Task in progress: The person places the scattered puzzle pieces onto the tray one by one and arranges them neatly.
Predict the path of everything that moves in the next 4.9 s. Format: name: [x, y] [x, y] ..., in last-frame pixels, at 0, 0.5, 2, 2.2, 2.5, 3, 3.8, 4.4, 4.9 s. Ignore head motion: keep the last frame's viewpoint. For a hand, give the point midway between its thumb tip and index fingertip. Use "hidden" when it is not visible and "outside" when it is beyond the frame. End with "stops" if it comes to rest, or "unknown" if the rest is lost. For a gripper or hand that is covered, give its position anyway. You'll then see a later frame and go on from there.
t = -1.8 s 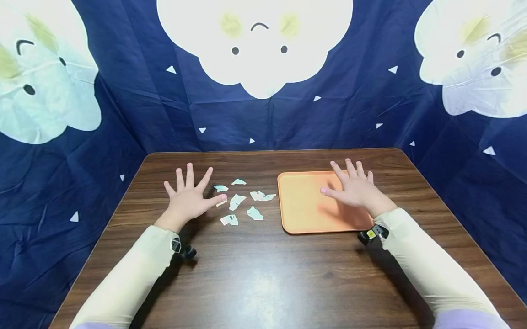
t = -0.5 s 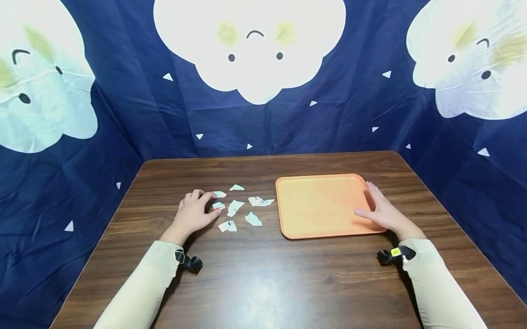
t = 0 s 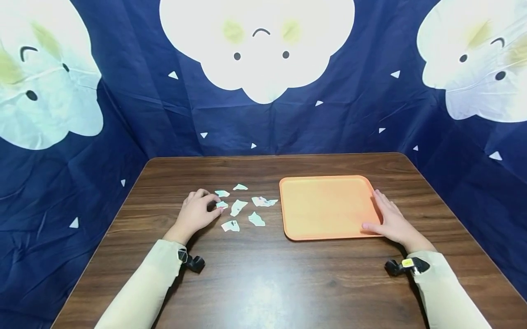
small light blue paper puzzle piece: [221, 205] [221, 205] [253, 183] [260, 181] [268, 180] [278, 182] [290, 184] stops
left hand: [214, 206] [214, 207] [246, 183] [253, 181] [261, 181] [273, 182] [286, 185] stops

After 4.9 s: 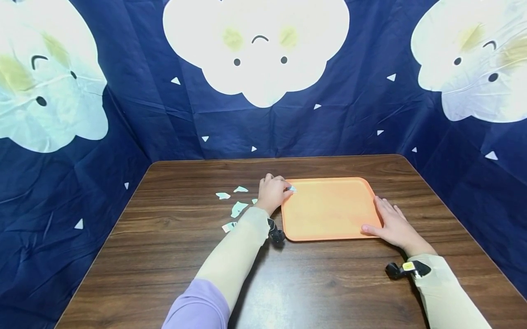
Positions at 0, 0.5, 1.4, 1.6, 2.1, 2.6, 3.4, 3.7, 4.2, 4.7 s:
small angular light blue puzzle piece: [223, 196] [223, 196] [223, 196] [223, 196] [223, 195] [224, 195] [230, 192] [235, 189] [245, 185] [266, 179]
left hand: [286, 190] [281, 182] [224, 186] [217, 191] [214, 195] [215, 196] [220, 191] [225, 188] [236, 185] [257, 179]

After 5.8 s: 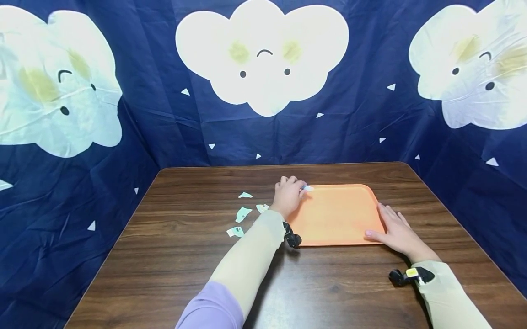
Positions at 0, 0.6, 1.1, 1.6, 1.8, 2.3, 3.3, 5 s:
left hand: [300, 189] [303, 196] [303, 197] [287, 190] [273, 190] [246, 190] [237, 196] [239, 195]

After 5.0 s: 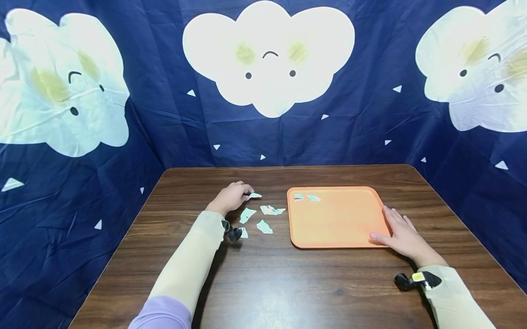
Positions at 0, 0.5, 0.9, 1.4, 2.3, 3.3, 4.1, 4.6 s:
triangular light blue puzzle piece: [254, 196] [265, 192] [280, 190] [295, 190] [324, 195] stops
left hand: [243, 196] [255, 192] [269, 190] [285, 190] [315, 196] [320, 197] [296, 193] [274, 199]

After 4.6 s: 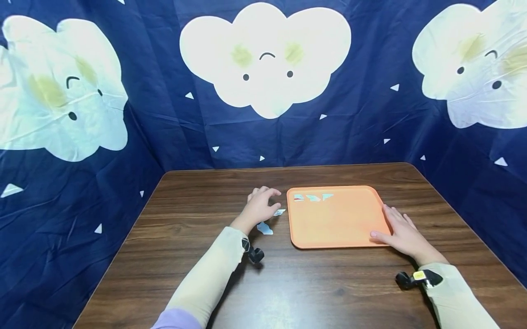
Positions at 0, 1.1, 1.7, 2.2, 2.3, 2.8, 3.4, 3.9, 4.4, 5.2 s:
long patterned paper puzzle piece: [279, 212] [272, 212] [278, 206] [295, 202] [299, 201] [309, 198] [321, 197] [322, 197] [333, 199] [341, 202]
left hand: [274, 200] [258, 212] [266, 207] [285, 203] [288, 203] [299, 202] [312, 200] [313, 201] [324, 201] [333, 204]

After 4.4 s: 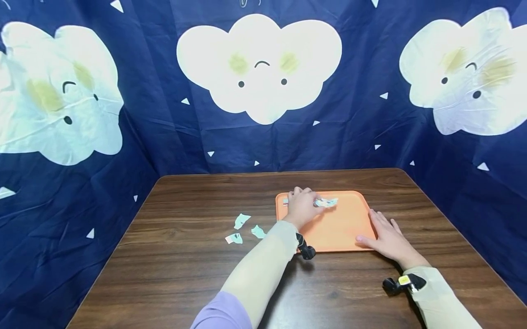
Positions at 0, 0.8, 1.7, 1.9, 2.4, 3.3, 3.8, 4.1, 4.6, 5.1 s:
left hand: [318, 205] [327, 208] [328, 204] [325, 202] [297, 197] [247, 207] [234, 218] [233, 221] [233, 221] [238, 215]

